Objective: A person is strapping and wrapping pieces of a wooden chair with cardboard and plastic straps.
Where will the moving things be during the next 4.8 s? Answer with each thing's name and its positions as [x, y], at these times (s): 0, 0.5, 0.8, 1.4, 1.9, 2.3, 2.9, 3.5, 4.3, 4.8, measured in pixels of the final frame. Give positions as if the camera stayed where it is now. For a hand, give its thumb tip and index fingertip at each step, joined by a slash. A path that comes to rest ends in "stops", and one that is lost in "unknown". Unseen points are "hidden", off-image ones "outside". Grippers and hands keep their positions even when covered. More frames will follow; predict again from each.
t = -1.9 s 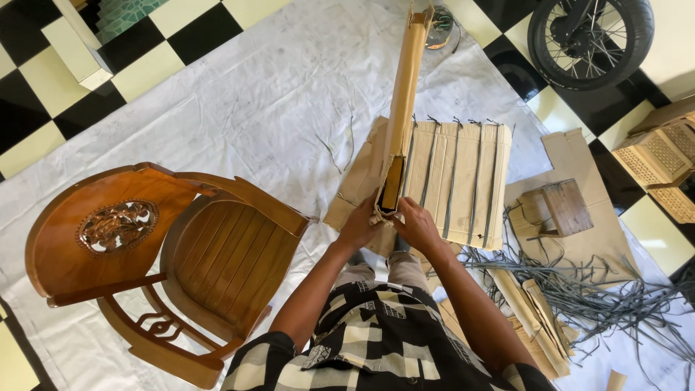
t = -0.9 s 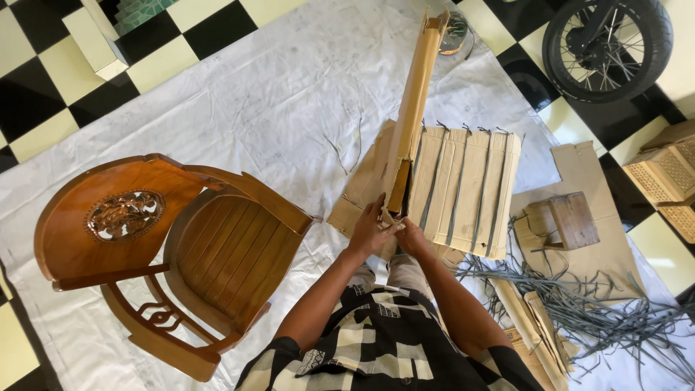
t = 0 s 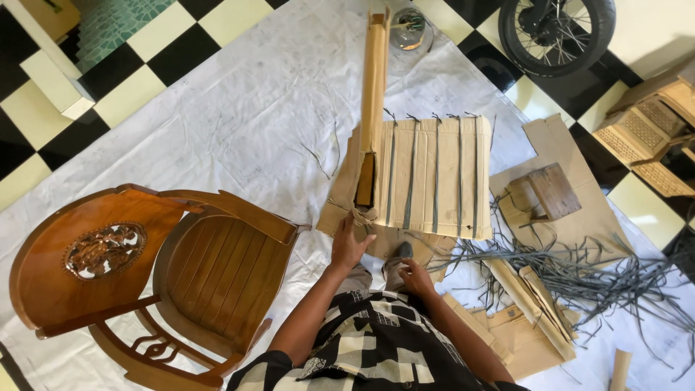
bundle of grey plastic straps: hidden hidden hidden hidden hidden hidden [679, 218] [679, 218] [670, 224] outside
curled corrugated cardboard strip: [510, 288] [510, 288] [510, 288] [510, 288] [510, 288] [510, 288] [510, 288] [612, 265] [692, 285] [692, 285]
corrugated cardboard strip: [545, 299] [545, 299] [545, 299] [545, 299] [545, 299] [545, 299] [545, 299] [652, 287] [639, 289] [671, 304]
long folded corrugated cardboard strip: [552, 328] [552, 328] [552, 328] [552, 328] [552, 328] [552, 328] [552, 328] [672, 314] [690, 314] outside
left hand: [378, 235]/[356, 209] [348, 280]/[335, 266] [361, 288]/[351, 278] [431, 268]/[428, 260] [457, 255]/[450, 247] [479, 241]/[474, 234] [539, 243]/[541, 235] [557, 242]/[562, 224] [568, 234]/[569, 237] [589, 229]/[591, 239]
right hand: [398, 272]/[400, 260] [415, 299]/[417, 292] [447, 330]/[448, 322] [475, 355]/[476, 349] [491, 341]/[489, 337] [511, 323]/[506, 320] [564, 272]/[567, 269] [626, 260]/[645, 244] [607, 289]/[602, 287] [611, 276]/[619, 269]

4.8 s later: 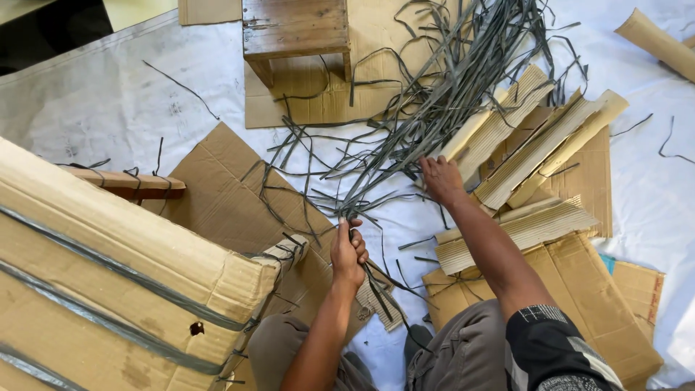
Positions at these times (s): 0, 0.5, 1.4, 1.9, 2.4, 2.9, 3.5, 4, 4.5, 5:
bundle of grey plastic straps: [396, 147] [383, 144] [387, 135] [380, 134] [377, 137] [367, 136] [334, 212] hidden hidden hidden
corrugated cardboard strip: [491, 125] [480, 109] [488, 105] [465, 122] [449, 106] stops
left hand: [340, 221]/[358, 225] [343, 224]/[360, 226] [345, 220]/[361, 222] [343, 222]/[358, 224] [344, 226]/[359, 228] [348, 238]/[354, 240] [337, 367]/[346, 378] outside outside unknown
right hand: [430, 179]/[423, 163] [440, 160]/[440, 156] [443, 156]/[463, 136] [458, 150]/[448, 154] [415, 163]/[423, 173] [408, 169]/[405, 188] outside outside outside unknown

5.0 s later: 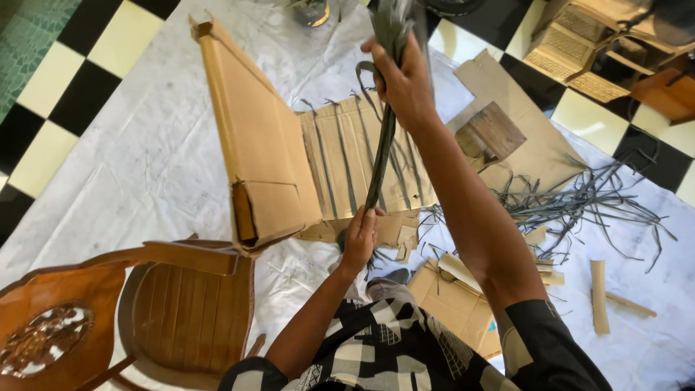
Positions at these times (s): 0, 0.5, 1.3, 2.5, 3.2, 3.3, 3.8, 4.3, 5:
bundle of grey plastic straps: [388, 125] [319, 73] [332, 31] [301, 39] stops
single grey plastic strap: hidden hidden hidden [377, 117] [334, 140] [323, 141] [330, 166] [322, 164] [303, 29]
left hand: [369, 211]/[383, 214] [356, 215]/[366, 225] [362, 135]/[365, 141] [382, 115]/[386, 122] [294, 146]/[302, 145] [271, 150]/[278, 147] [324, 174]/[327, 164] [321, 176]/[324, 167] [285, 55]/[296, 59]
right hand: [379, 47]/[378, 43] [346, 141]/[363, 117] [362, 129]/[366, 131] [379, 133]/[374, 121] [362, 140]/[368, 141] [366, 141]/[373, 143] [336, 164]/[334, 163] [322, 168]/[320, 167] [344, 62]/[341, 70]

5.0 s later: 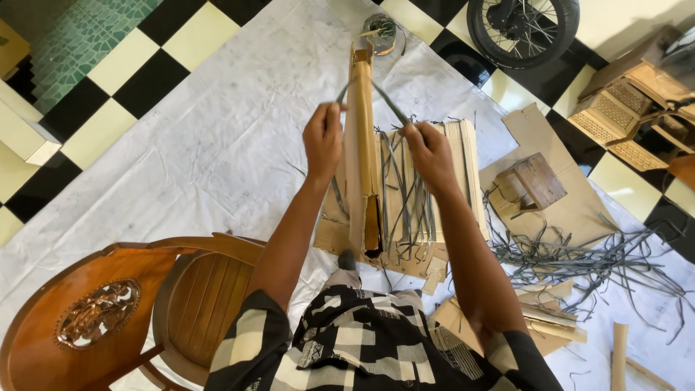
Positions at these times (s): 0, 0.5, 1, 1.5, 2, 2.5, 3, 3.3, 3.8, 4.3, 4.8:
single grey plastic strap: [364, 78] [367, 61] [369, 83] [361, 73] [371, 95] [375, 112] [371, 99] [368, 96] [349, 98] [347, 93] [352, 91]
left hand: [336, 107]/[348, 114] [350, 88]/[355, 101] [349, 111]/[356, 120] [337, 159]/[351, 167] [357, 219]/[359, 204] [364, 232]/[357, 203] [370, 207]/[358, 201] [370, 200]/[359, 207] [364, 201]/[372, 210] [367, 200]/[380, 202] [376, 204]/[384, 204]
right hand: [408, 127]/[400, 134] [405, 95]/[391, 107] [387, 122]/[376, 130] [386, 164]/[376, 168] [386, 216]/[387, 200] [375, 217]/[382, 207] [386, 214]/[383, 212] [374, 226]/[374, 227] [371, 228]/[378, 233] [371, 226]/[379, 232] [373, 194]/[372, 187]

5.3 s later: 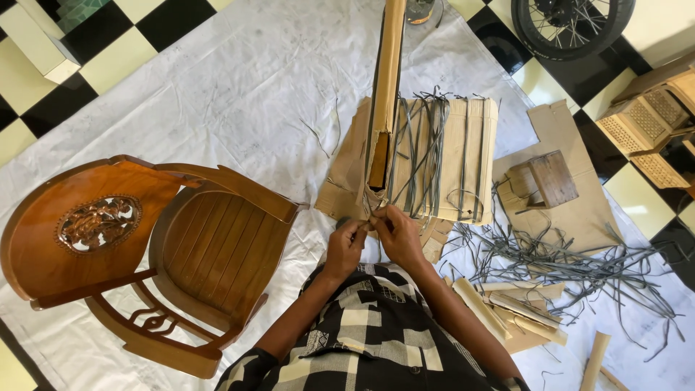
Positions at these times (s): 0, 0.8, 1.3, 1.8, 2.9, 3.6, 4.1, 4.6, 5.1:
left hand: [367, 225]/[375, 231] [371, 212]/[372, 221] [371, 223]/[373, 229] [360, 210]/[368, 220] [373, 226]/[363, 233] [332, 184]/[336, 202] [335, 149]/[340, 170] [331, 147]/[340, 167] [356, 210]/[367, 226]
right hand: [372, 220]/[374, 218] [374, 234]/[376, 227] [378, 221]/[373, 211] [374, 219]/[375, 218] [379, 220]/[382, 225] [384, 219]/[388, 214] [394, 218]/[390, 213] [396, 217]/[393, 213] [382, 219]/[374, 208]

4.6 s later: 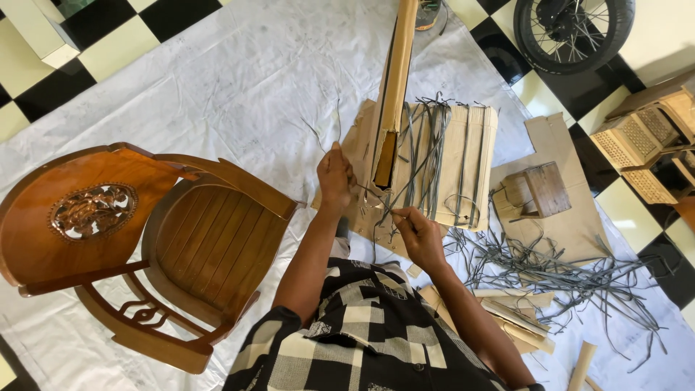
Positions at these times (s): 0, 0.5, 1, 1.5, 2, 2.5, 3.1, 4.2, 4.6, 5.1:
single grey plastic strap: [379, 119] [376, 119] [381, 121] [381, 120] [380, 119] [380, 121] [377, 123] [373, 140] [373, 140] [363, 147]
left hand: [335, 144]/[342, 165] [357, 209]/[367, 226] [351, 202]/[365, 208] [376, 206]/[374, 205] [378, 212]/[379, 208] [375, 218]/[374, 207] [371, 214]/[369, 213] [358, 196]/[360, 198] [362, 214]/[358, 192] [385, 235]/[360, 197]
right hand: [396, 218]/[393, 214] [382, 220]/[374, 208] [377, 216]/[374, 215] [384, 213]/[377, 216] [381, 210]/[382, 204] [378, 219]/[374, 214] [375, 226]/[372, 220] [381, 254]/[378, 247] [378, 258]/[373, 251] [368, 269]/[368, 265]

